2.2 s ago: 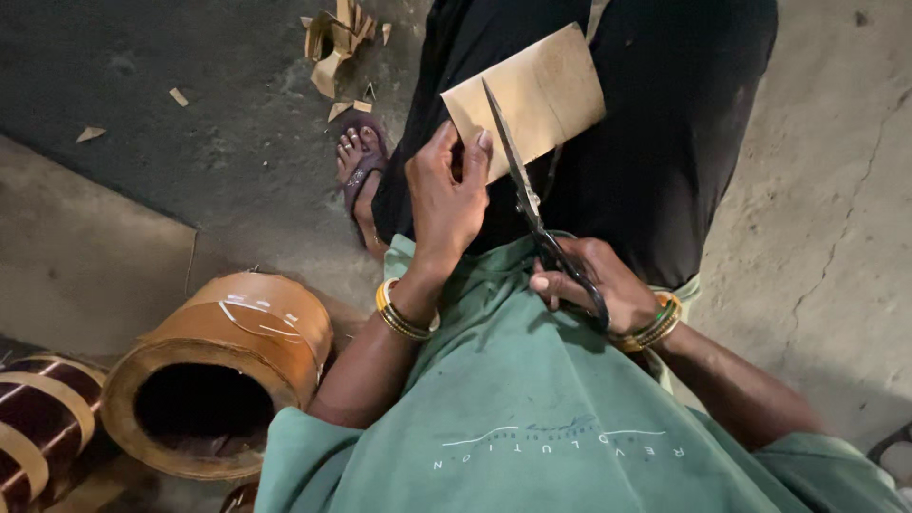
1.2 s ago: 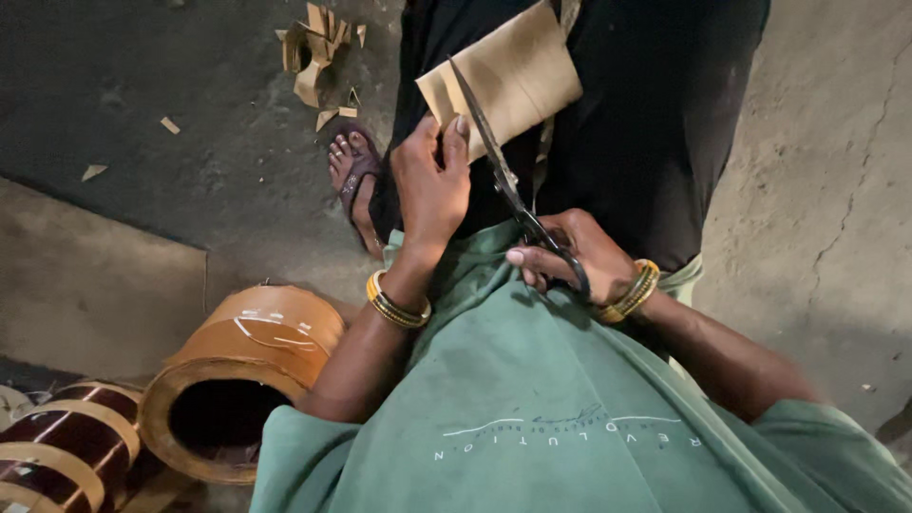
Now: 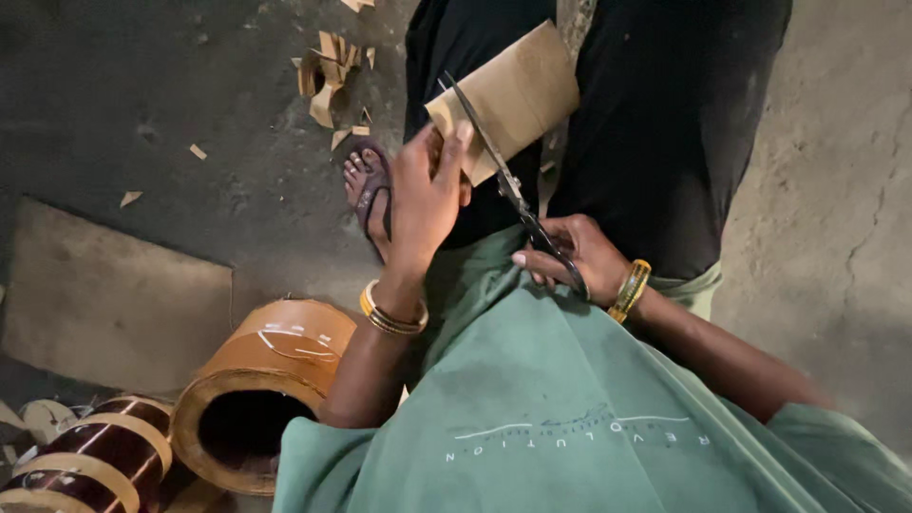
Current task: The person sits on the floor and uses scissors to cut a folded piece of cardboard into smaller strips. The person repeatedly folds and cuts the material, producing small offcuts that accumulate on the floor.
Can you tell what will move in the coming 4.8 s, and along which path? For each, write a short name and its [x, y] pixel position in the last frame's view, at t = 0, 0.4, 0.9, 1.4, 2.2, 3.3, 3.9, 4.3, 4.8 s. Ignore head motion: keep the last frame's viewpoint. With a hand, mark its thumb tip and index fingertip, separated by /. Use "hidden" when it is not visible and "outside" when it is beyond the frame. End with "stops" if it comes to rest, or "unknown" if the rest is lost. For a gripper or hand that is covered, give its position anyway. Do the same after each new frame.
large black-handled scissors: [512, 187] [523, 198] [517, 183] [517, 163] [515, 145] [513, 142] [499, 142] [513, 152] [483, 142]
folded tan cardboard sheet: [509, 100] [525, 123] [513, 107] [508, 99] [506, 87] [507, 96] [493, 101] [497, 116] [486, 94]
left hand: [462, 131]/[465, 145] [473, 124]/[463, 133] [465, 107]/[462, 116] [465, 95]/[461, 112] [463, 79]/[462, 94] [464, 85]/[469, 111] [452, 96]/[463, 122] [456, 110]/[466, 128] [434, 102]/[449, 132]
right hand: [516, 259]/[534, 268] [525, 271]/[542, 277] [521, 253]/[542, 262] [519, 234]/[541, 247] [508, 211]/[526, 225] [502, 206]/[530, 221] [493, 210]/[517, 222] [517, 197]/[544, 240] [476, 207]/[518, 212]

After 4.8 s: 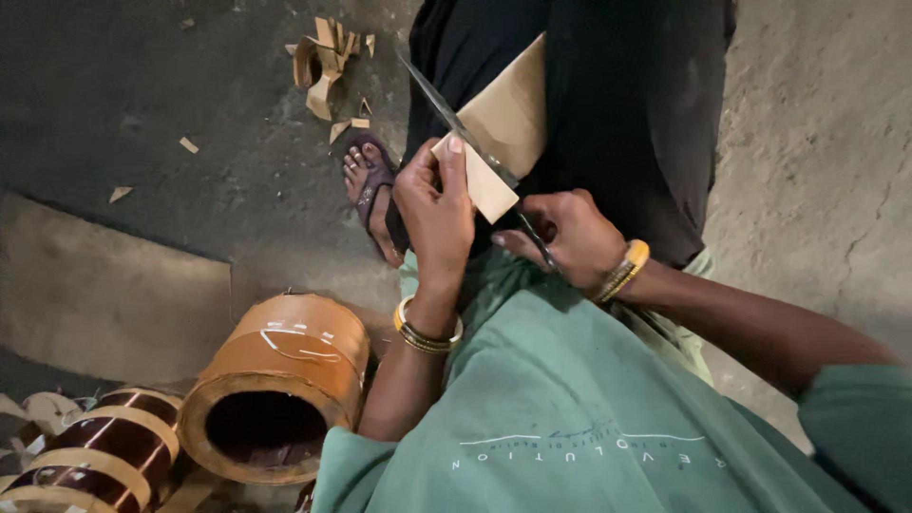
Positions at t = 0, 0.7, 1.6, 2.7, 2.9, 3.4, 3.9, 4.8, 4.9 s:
large black-handled scissors: [502, 174] [525, 226] [521, 230] [512, 209] [523, 218] [513, 197] [558, 161] [595, 266] [579, 292]
folded tan cardboard sheet: [504, 120] [571, 127] stops
narrow folded cardboard strip: [482, 184] [471, 194] [477, 216] [472, 201] [484, 225] [484, 223] [469, 249] [533, 334] [538, 340]
left hand: [452, 137]/[467, 165] [459, 171]/[458, 174] [466, 186]/[461, 196] [457, 172]/[452, 177] [464, 188]/[463, 188] [466, 194]/[465, 196] [460, 231]/[462, 234] [512, 334]/[537, 321] [531, 350]/[542, 320]
right hand: [494, 242]/[537, 246] [552, 318]/[559, 289] [530, 297]/[550, 291] [507, 273]/[534, 272] [517, 288]/[545, 275] [512, 264]/[534, 271] [516, 266]/[532, 246] [557, 321]/[578, 308] [559, 326]/[582, 311]

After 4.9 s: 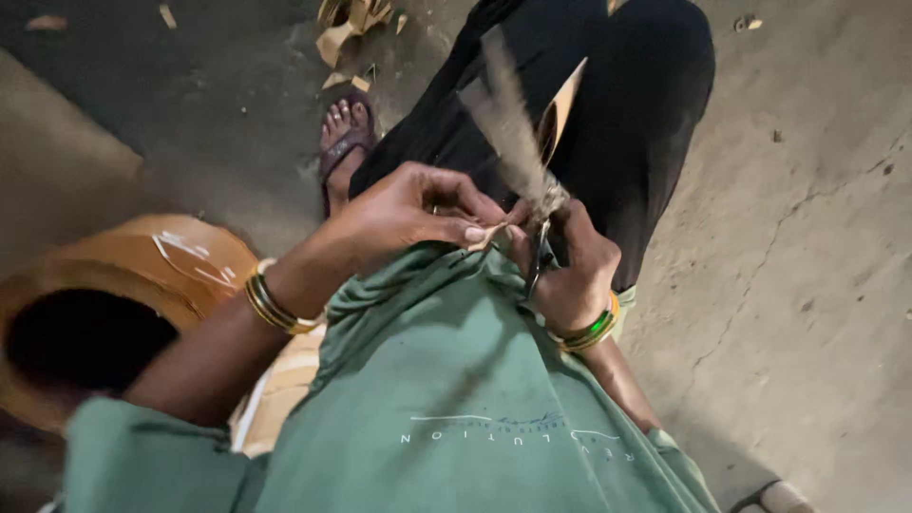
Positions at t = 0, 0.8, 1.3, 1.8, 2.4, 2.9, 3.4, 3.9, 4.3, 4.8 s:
large black-handled scissors: [543, 192] [532, 184] [552, 200] [526, 229] [521, 219] [515, 220] [520, 211] [511, 192] [517, 198] [510, 186]
narrow folded cardboard strip: [487, 234] [483, 236] [394, 131] [432, 123] [468, 153] [469, 156] [484, 165] [489, 138] [495, 154] [492, 139]
left hand: [482, 232]/[496, 220] [479, 232]/[476, 220] [387, 129]/[377, 123] [425, 125]/[426, 109] [472, 148]/[467, 146] [472, 146]/[476, 164] [484, 159]/[486, 173] [483, 134]/[485, 147] [488, 151]/[488, 165] [484, 137]/[481, 153]
right hand: [512, 226]/[539, 212] [493, 229]/[516, 212] [540, 274]/[545, 273] [545, 310]/[542, 298] [524, 285]/[536, 293] [519, 293]/[532, 294] [514, 277]/[531, 289] [501, 254]/[524, 269] [507, 264]/[535, 274] [498, 253]/[526, 261]

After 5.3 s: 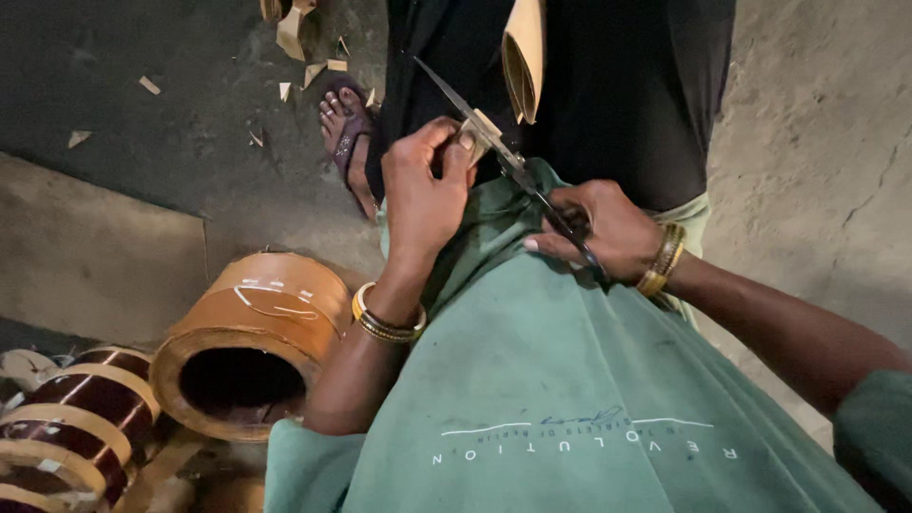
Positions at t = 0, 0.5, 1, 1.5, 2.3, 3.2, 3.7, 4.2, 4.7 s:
large black-handled scissors: [516, 168] [525, 167] [513, 145] [517, 154] [528, 198] [687, 177] [680, 163] [682, 142] [672, 128]
narrow folded cardboard strip: [477, 137] [492, 141] [477, 114] [485, 130] [501, 187] [516, 263] [542, 261] [553, 254] [561, 253]
left hand: [463, 137]/[466, 153] [476, 134]/[483, 156] [463, 106]/[468, 124] [468, 127]/[471, 138] [492, 187]/[494, 191] [486, 242]/[524, 241] [530, 247]/[546, 229] [548, 249]/[560, 221] [554, 252]/[564, 224]
right hand: [527, 247]/[558, 244] [529, 264]/[569, 244] [528, 230]/[559, 228] [526, 247]/[564, 232] [534, 279]/[569, 268] [569, 293]/[615, 240] [573, 274]/[612, 232] [585, 251]/[617, 220] [590, 242]/[618, 216]

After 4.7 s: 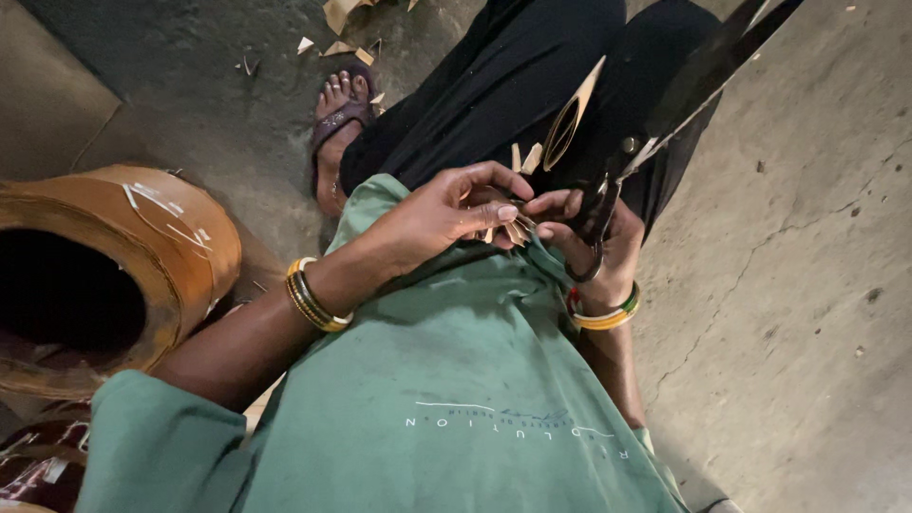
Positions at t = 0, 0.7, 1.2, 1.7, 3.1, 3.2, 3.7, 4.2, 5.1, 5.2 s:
large black-handled scissors: [636, 150] [632, 147] [631, 151] [640, 165] [688, 174] [701, 183] [631, 251] [672, 189] [531, 205] [529, 200]
narrow folded cardboard strip: [513, 222] [517, 225] [517, 227] [516, 229] [541, 216] [546, 211] [522, 229] [505, 173] [505, 63] [505, 58]
left hand: [514, 211]/[526, 199] [517, 213]/[529, 201] [515, 215]/[527, 203] [516, 219]/[526, 203] [503, 233]/[525, 197] [514, 245]/[537, 215] [506, 227]/[515, 235] [495, 191]/[498, 175] [503, 100]/[495, 100] [501, 98]/[495, 116]
right hand: [539, 223]/[568, 211] [540, 233]/[567, 213] [537, 232]/[568, 217] [540, 241]/[562, 219] [557, 217]/[592, 204] [557, 214]/[595, 201] [534, 244]/[580, 231] [586, 253]/[582, 228] [525, 257]/[530, 275] [521, 254]/[531, 275]

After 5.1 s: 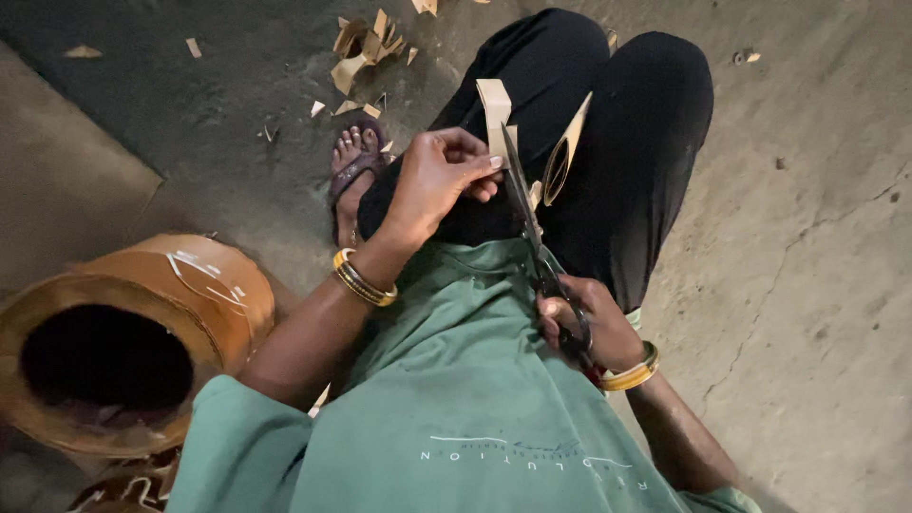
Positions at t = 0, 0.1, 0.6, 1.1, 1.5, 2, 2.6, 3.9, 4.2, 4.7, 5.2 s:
large black-handled scissors: [539, 249] [536, 245] [527, 216] [520, 199] [520, 179] [512, 158] [509, 187] [506, 186] [556, 194] [612, 215] [615, 219]
narrow folded cardboard strip: [497, 123] [498, 117] [510, 117] [514, 98] [505, 92] [500, 64] [479, 101] [486, 104] [472, 106] [354, 56] [390, 102]
left hand: [499, 156]/[492, 156] [498, 154]/[495, 170] [502, 157]/[489, 171] [505, 141]/[497, 153] [504, 138]/[502, 143] [503, 102]/[502, 109] [498, 136]/[485, 153] [497, 131]/[490, 149] [471, 132]/[472, 156] [368, 56]/[360, 50] [587, 171]/[549, 151]
right hand: [537, 302]/[546, 317] [534, 299]/[547, 316] [536, 285]/[533, 295] [519, 257]/[530, 274] [524, 241]/[529, 255] [516, 217]/[522, 242] [519, 247]/[506, 266] [499, 237]/[509, 264] [538, 273]/[534, 262] [563, 275]/[569, 284] [575, 281]/[572, 287]

